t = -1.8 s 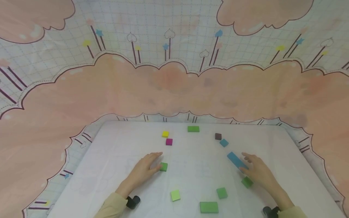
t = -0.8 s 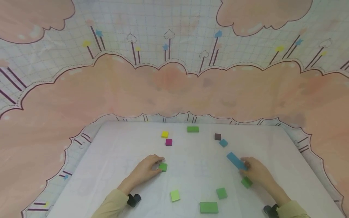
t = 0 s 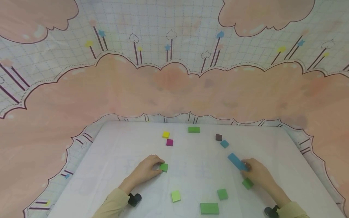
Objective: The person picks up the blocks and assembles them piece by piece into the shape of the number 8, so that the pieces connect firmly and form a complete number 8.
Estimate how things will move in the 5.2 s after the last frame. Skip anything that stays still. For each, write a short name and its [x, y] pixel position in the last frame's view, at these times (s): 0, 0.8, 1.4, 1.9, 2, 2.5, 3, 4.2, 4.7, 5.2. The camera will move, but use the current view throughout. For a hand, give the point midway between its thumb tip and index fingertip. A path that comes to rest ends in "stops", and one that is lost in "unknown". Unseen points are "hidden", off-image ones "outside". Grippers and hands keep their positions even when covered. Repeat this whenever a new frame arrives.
long blue block: [237, 162] [237, 162] [237, 162] [235, 160] [235, 159] [229, 155] [223, 152] [207, 149] [201, 149] [199, 151]
green square block: [164, 167] [164, 167] [164, 167] [166, 167] [167, 166] [170, 165] [172, 162] [178, 160] [181, 160] [181, 161]
left hand: [160, 167] [160, 167] [160, 167] [162, 166] [163, 165] [165, 164] [168, 162] [174, 160] [176, 160] [177, 160]
right hand: [238, 167] [239, 167] [239, 167] [237, 164] [236, 163] [230, 159] [223, 155] [208, 151] [202, 151] [200, 153]

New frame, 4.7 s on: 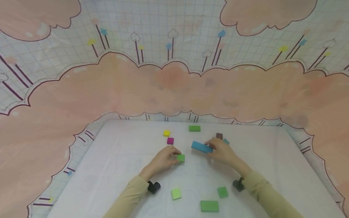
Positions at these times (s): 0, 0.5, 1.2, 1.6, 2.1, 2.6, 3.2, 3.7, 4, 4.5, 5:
long blue block: [202, 147] [199, 150] [195, 152] stops
right hand: [203, 150] [200, 152] [196, 153] [195, 154] [194, 154] [195, 154] [196, 153] [202, 150] [208, 151] [219, 154] [228, 159]

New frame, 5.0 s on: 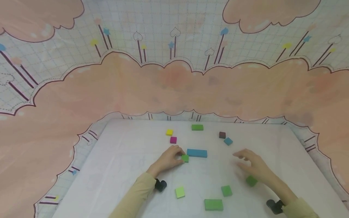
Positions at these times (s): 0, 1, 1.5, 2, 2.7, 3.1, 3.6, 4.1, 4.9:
green square block: [251, 180] [251, 180] [251, 180] [251, 180] [251, 180] [251, 179] [249, 177] [246, 174] [238, 169]
right hand: [231, 158] [244, 172] [246, 175] [246, 178] [247, 181] [247, 180] [245, 178] [241, 174] [233, 168]

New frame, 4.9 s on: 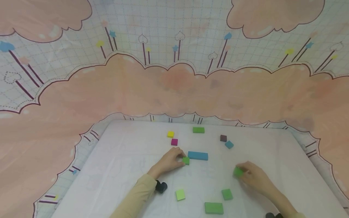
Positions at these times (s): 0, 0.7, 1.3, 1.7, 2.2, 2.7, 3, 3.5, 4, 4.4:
green square block: [239, 172] [231, 167] [226, 165] [223, 163] [220, 163] [216, 163] [214, 163] [212, 163] stops
right hand: [234, 171] [227, 166] [222, 163] [219, 162] [216, 162] [213, 162] [211, 162] [208, 162] stops

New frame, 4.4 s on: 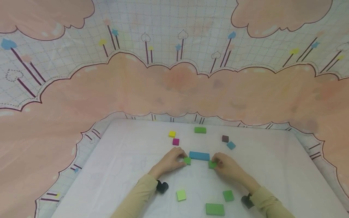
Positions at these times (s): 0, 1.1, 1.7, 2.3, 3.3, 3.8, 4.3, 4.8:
left hand: [183, 161] [183, 160] [183, 160] [180, 160] [179, 169] [179, 176] [178, 183] [179, 190]

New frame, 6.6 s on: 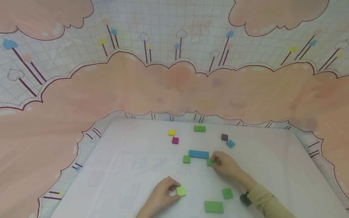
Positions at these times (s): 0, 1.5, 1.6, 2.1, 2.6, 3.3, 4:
light lime square block: [181, 191] [185, 180] [186, 179] [188, 174] [189, 171] [188, 168] [188, 168]
left hand: [177, 192] [182, 180] [182, 179] [183, 174] [184, 171] [184, 168] [184, 168]

